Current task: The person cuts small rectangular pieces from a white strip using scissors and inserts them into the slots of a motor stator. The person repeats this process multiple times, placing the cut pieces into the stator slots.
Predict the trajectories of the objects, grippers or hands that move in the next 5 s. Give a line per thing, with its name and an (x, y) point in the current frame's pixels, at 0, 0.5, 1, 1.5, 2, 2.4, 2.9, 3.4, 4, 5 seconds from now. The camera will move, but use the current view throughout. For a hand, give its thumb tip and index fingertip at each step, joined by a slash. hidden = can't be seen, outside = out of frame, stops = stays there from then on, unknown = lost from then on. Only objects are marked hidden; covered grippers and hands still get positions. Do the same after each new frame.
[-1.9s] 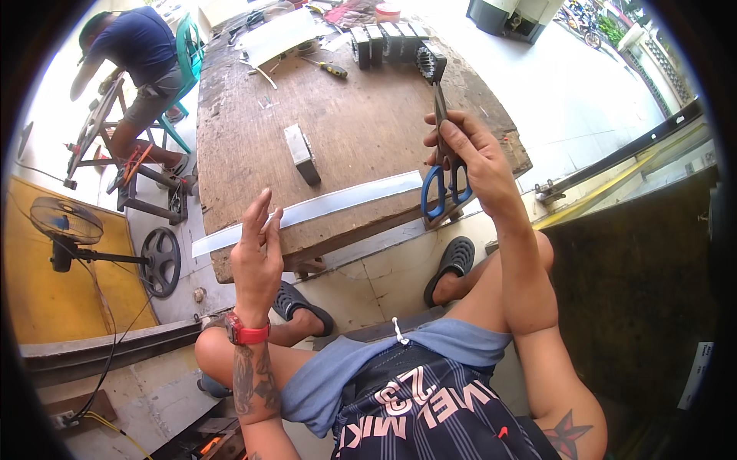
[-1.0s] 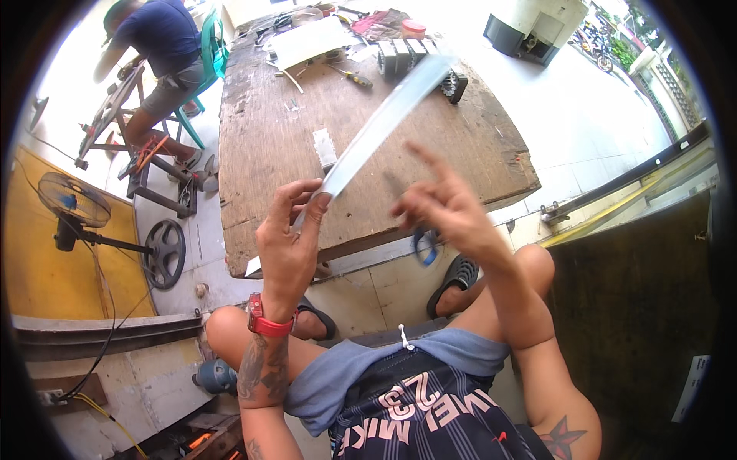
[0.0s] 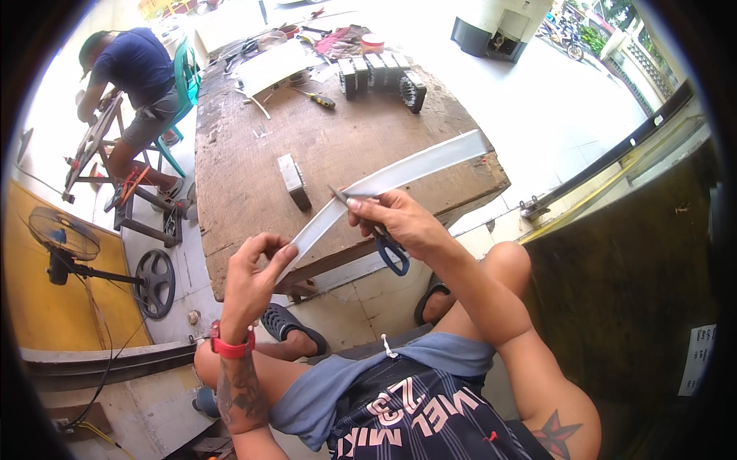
blue-handled scissors: (374, 230) (474, 169) (375, 230) (358, 256) (362, 242) (432, 173) (356, 266) (449, 149) (374, 278) (458, 148)
long translucent white strip: (374, 184) (291, 252) (346, 172) (354, 155) (353, 157) (321, 220) (353, 156) (361, 238) (324, 164) (358, 261)
left hand: (292, 252)/(284, 250) (211, 297)/(202, 292) (299, 221)/(261, 175) (324, 245)/(334, 247) (313, 254)/(314, 265) (220, 338)/(224, 350) (314, 248)/(326, 253) (326, 335)/(332, 344) (327, 263)/(344, 269) (306, 397)/(310, 409)
right hand: (352, 202)/(340, 202) (451, 125)/(435, 104) (351, 200)/(334, 197) (334, 234)/(318, 229) (340, 215)/(329, 208) (435, 123)/(426, 116) (330, 246)/(314, 242) (415, 138)/(406, 126) (338, 252)/(327, 236) (426, 122)/(415, 110)

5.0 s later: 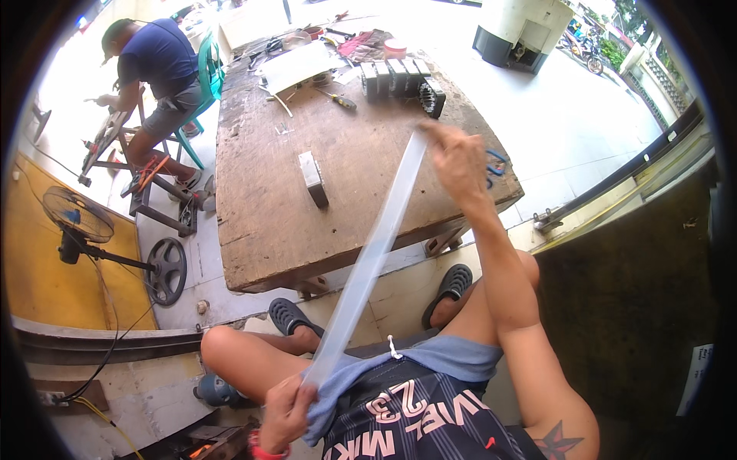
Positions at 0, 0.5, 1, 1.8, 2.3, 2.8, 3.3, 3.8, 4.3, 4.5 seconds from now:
blue-handled scissors: (474, 155) (378, 223) (388, 200) (441, 172) (431, 177) (433, 180) (438, 174) (413, 177) (392, 202) (398, 196)
long translucent white strip: (371, 259) (354, 230) (337, 242) (351, 284) (350, 280) (350, 268) (350, 269) (348, 259) (352, 284) (353, 286)
left hand: (309, 390)/(311, 402) (273, 257)/(277, 218) (338, 216)/(347, 216) (343, 277)/(352, 280) (342, 269)/(348, 270) (344, 255)/(339, 259) (336, 246)/(332, 249) (337, 233)/(332, 239) (341, 263)/(338, 267) (345, 271)/(341, 274)
right hand: (444, 128)/(434, 116) (339, 246)/(331, 223) (354, 205)/(336, 190) (406, 160)/(404, 152) (437, 168)/(442, 162) (457, 199)/(450, 177) (457, 192)/(449, 166) (402, 198)/(403, 178) (375, 220)/(381, 207) (380, 215)/(387, 202)

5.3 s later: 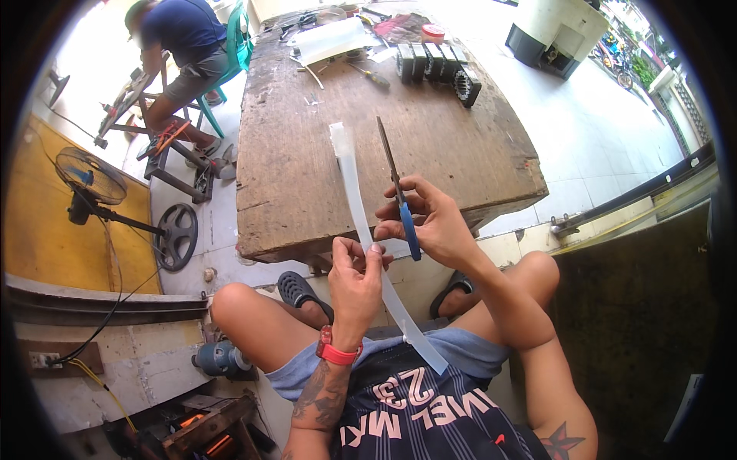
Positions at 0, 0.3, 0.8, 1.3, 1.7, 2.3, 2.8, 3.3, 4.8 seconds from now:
blue-handled scissors: (401, 198) (400, 194) (449, 135) (381, 189) (369, 197) (365, 200) (365, 196) (363, 195) (357, 190)
long translucent white strip: (371, 255) (385, 235) (357, 177) (340, 193) (329, 198) (330, 199) (330, 199) (332, 199) (340, 204)
left hand: (375, 245)/(364, 253) (398, 247)/(370, 240) (314, 134)/(306, 116) (282, 184)/(279, 161) (291, 192)/(285, 167) (296, 190)/(289, 169) (306, 191)/(301, 170) (313, 190)/(307, 168) (289, 186)/(295, 175)
right hand: (384, 226)/(388, 198) (379, 219)/(386, 193) (428, 154)/(440, 117) (397, 214)/(372, 186) (389, 220)/(360, 197) (388, 221)/(358, 200) (387, 218)/(356, 197) (387, 217)/(356, 195) (376, 213)/(348, 188)

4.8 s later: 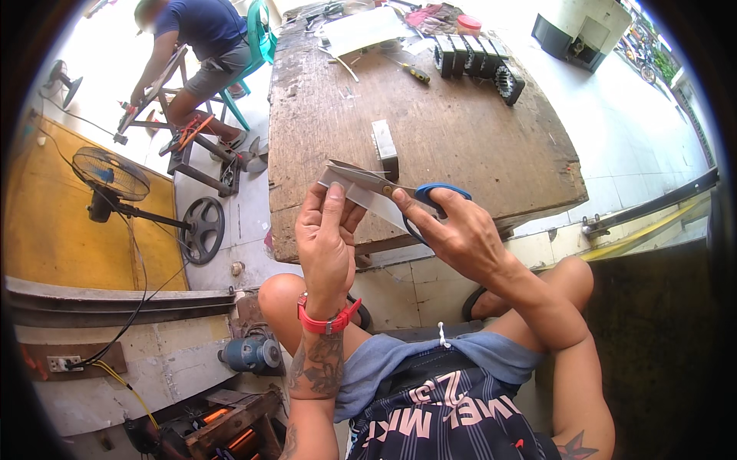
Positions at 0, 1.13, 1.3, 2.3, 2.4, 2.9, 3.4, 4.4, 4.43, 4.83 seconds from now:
blue-handled scissors: (403, 193) (462, 167) (492, 148) (499, 140) (500, 142) (466, 178) (455, 187) (449, 250) stops
long translucent white strip: (386, 209) (402, 230) (404, 231) (347, 183) (362, 160) (326, 211) (325, 231) (301, 237) stops
left hand: (331, 189)/(337, 177) (403, 215)/(395, 205) (404, 217)/(394, 209) (395, 231)/(420, 202) (402, 234)/(420, 216) (407, 213)/(415, 199) (417, 207)/(420, 195) (401, 196)/(393, 184) stops
right hand: (422, 218)/(395, 192) (449, 187)/(447, 159) (479, 166)/(478, 140) (478, 147)/(479, 135) (481, 149)/(479, 136) (448, 185)/(448, 171) (439, 200)/(435, 181) (434, 273)/(440, 256) stops

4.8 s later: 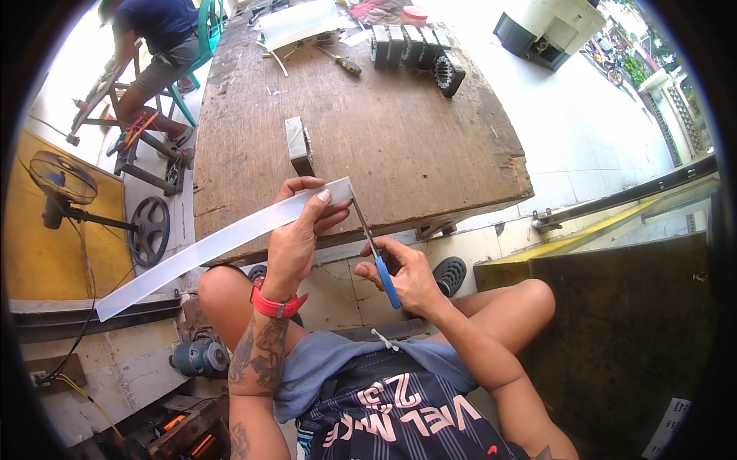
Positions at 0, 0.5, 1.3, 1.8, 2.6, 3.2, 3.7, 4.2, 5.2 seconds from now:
right hand: (357, 270)/(366, 257) (356, 263)/(365, 253) (349, 271)/(361, 254) (350, 270)/(362, 256) (349, 272)/(360, 254) (347, 264)/(359, 253) (345, 272)/(359, 253) stops

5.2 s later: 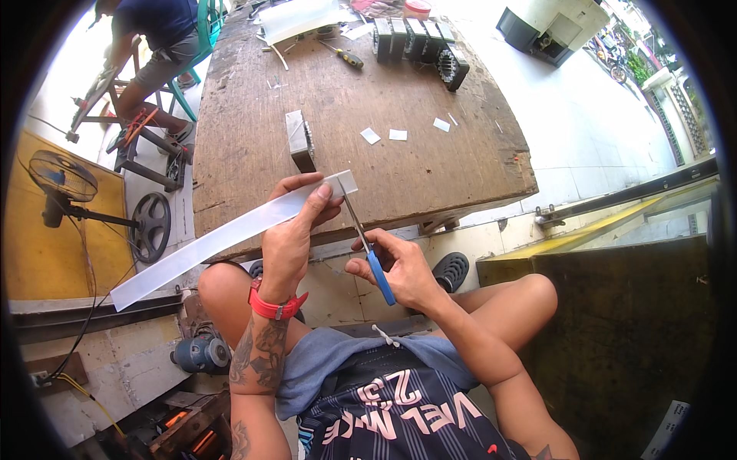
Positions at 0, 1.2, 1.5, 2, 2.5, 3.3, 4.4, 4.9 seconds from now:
right hand: (344, 269)/(359, 249) (345, 272)/(359, 250) (343, 269)/(357, 248) (344, 262)/(356, 249) (348, 270)/(353, 254) (351, 254)/(357, 245) (342, 261)/(353, 248) (341, 269)/(354, 249)

